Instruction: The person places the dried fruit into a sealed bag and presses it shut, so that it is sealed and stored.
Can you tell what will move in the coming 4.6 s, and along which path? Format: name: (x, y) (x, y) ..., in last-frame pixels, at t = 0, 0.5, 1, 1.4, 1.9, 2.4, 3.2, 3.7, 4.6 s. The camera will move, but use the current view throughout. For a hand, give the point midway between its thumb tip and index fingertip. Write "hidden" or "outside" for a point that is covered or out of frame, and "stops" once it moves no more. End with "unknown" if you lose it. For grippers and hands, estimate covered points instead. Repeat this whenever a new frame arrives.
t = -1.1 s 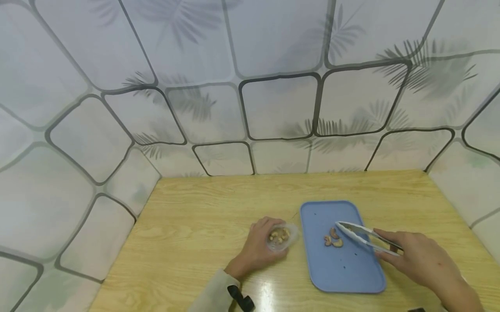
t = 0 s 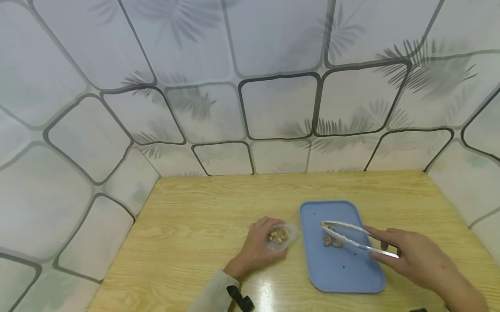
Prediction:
white and metal tongs: (358, 237) (344, 238) (327, 238) (314, 235) (315, 233) (329, 235) (348, 234) (360, 233) (365, 238)
cashew nut: (326, 224) (312, 227) (294, 228) (283, 226) hidden hidden hidden hidden hidden
right hand: (366, 242) (352, 242) (337, 241) (321, 237) (323, 236) (336, 237) (354, 239) (366, 239) (373, 242)

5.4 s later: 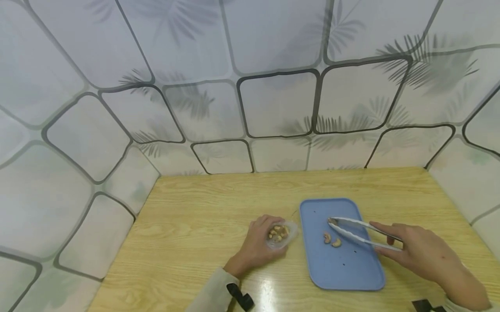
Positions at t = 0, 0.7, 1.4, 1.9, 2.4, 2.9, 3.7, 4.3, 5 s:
white and metal tongs: (364, 234) (355, 229) (334, 230) (320, 234) (310, 236) (309, 237) (327, 236) (341, 239) (356, 240)
cashew nut: (333, 222) (319, 216) (299, 220) (287, 227) (278, 231) (276, 233) hidden hidden hidden
right hand: (372, 237) (361, 233) (342, 234) (328, 238) (318, 239) (316, 239) (337, 240) (347, 243) (363, 244)

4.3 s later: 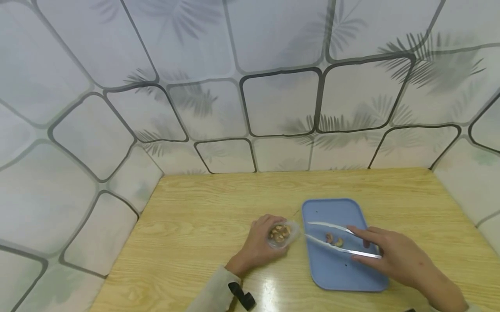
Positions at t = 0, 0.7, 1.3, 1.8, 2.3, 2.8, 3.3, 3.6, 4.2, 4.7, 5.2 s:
white and metal tongs: (343, 239) (359, 240) (358, 245) (356, 241) (347, 234) (327, 233) (316, 232) (317, 233) (331, 231) (341, 236) (349, 240)
cashew nut: (330, 238) (330, 238) (327, 237) (322, 230) (311, 223) (294, 224) (282, 226) hidden hidden hidden hidden
right hand: (350, 243) (365, 245) (366, 250) (363, 245) (354, 238) (335, 236) (325, 236) (324, 235) (337, 235) (348, 240) (355, 245)

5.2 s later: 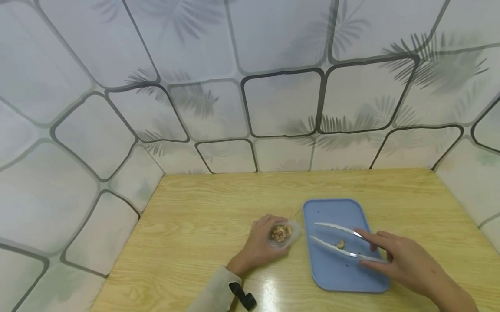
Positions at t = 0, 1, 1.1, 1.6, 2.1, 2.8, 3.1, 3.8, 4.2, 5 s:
white and metal tongs: (350, 242) (368, 251) (371, 253) (373, 256) (375, 257) (380, 258) (372, 252) (343, 239) (322, 236) (310, 238)
cashew nut: (341, 244) (341, 244) (341, 244) (341, 244) (342, 245) (340, 243) (333, 238) (305, 230) (284, 229) hidden
right hand: (357, 247) (374, 257) (375, 258) (378, 262) (380, 261) (385, 263) (379, 257) (349, 243) (328, 238) (316, 240)

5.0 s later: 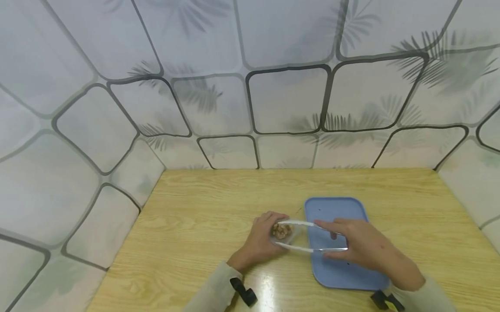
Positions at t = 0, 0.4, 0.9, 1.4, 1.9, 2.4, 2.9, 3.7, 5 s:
white and metal tongs: (312, 237) (327, 234) (353, 223) (371, 215) (385, 211) (394, 216) (398, 221) (385, 214) (398, 226)
right hand: (318, 238) (332, 237) (357, 227) (377, 220) (384, 216) (400, 217) (402, 237) (374, 219) (306, 226)

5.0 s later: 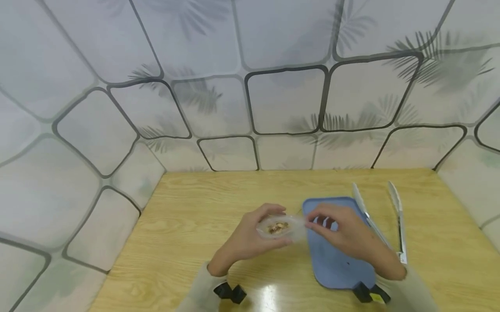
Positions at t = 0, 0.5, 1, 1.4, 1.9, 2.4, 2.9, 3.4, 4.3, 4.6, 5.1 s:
clear zip bag of nuts: (281, 229) (291, 228) (299, 220) (295, 213) (293, 213) (290, 216) (306, 213) (304, 216) (300, 216) (299, 216) (302, 221)
left hand: (288, 225) (282, 223) (278, 220) (276, 210) (273, 209) (270, 210) (273, 220) (286, 224) (289, 221) (290, 225) (279, 231)
right hand: (306, 225) (316, 222) (322, 211) (319, 211) (318, 212) (315, 215) (332, 206) (330, 206) (326, 206) (325, 206) (333, 203)

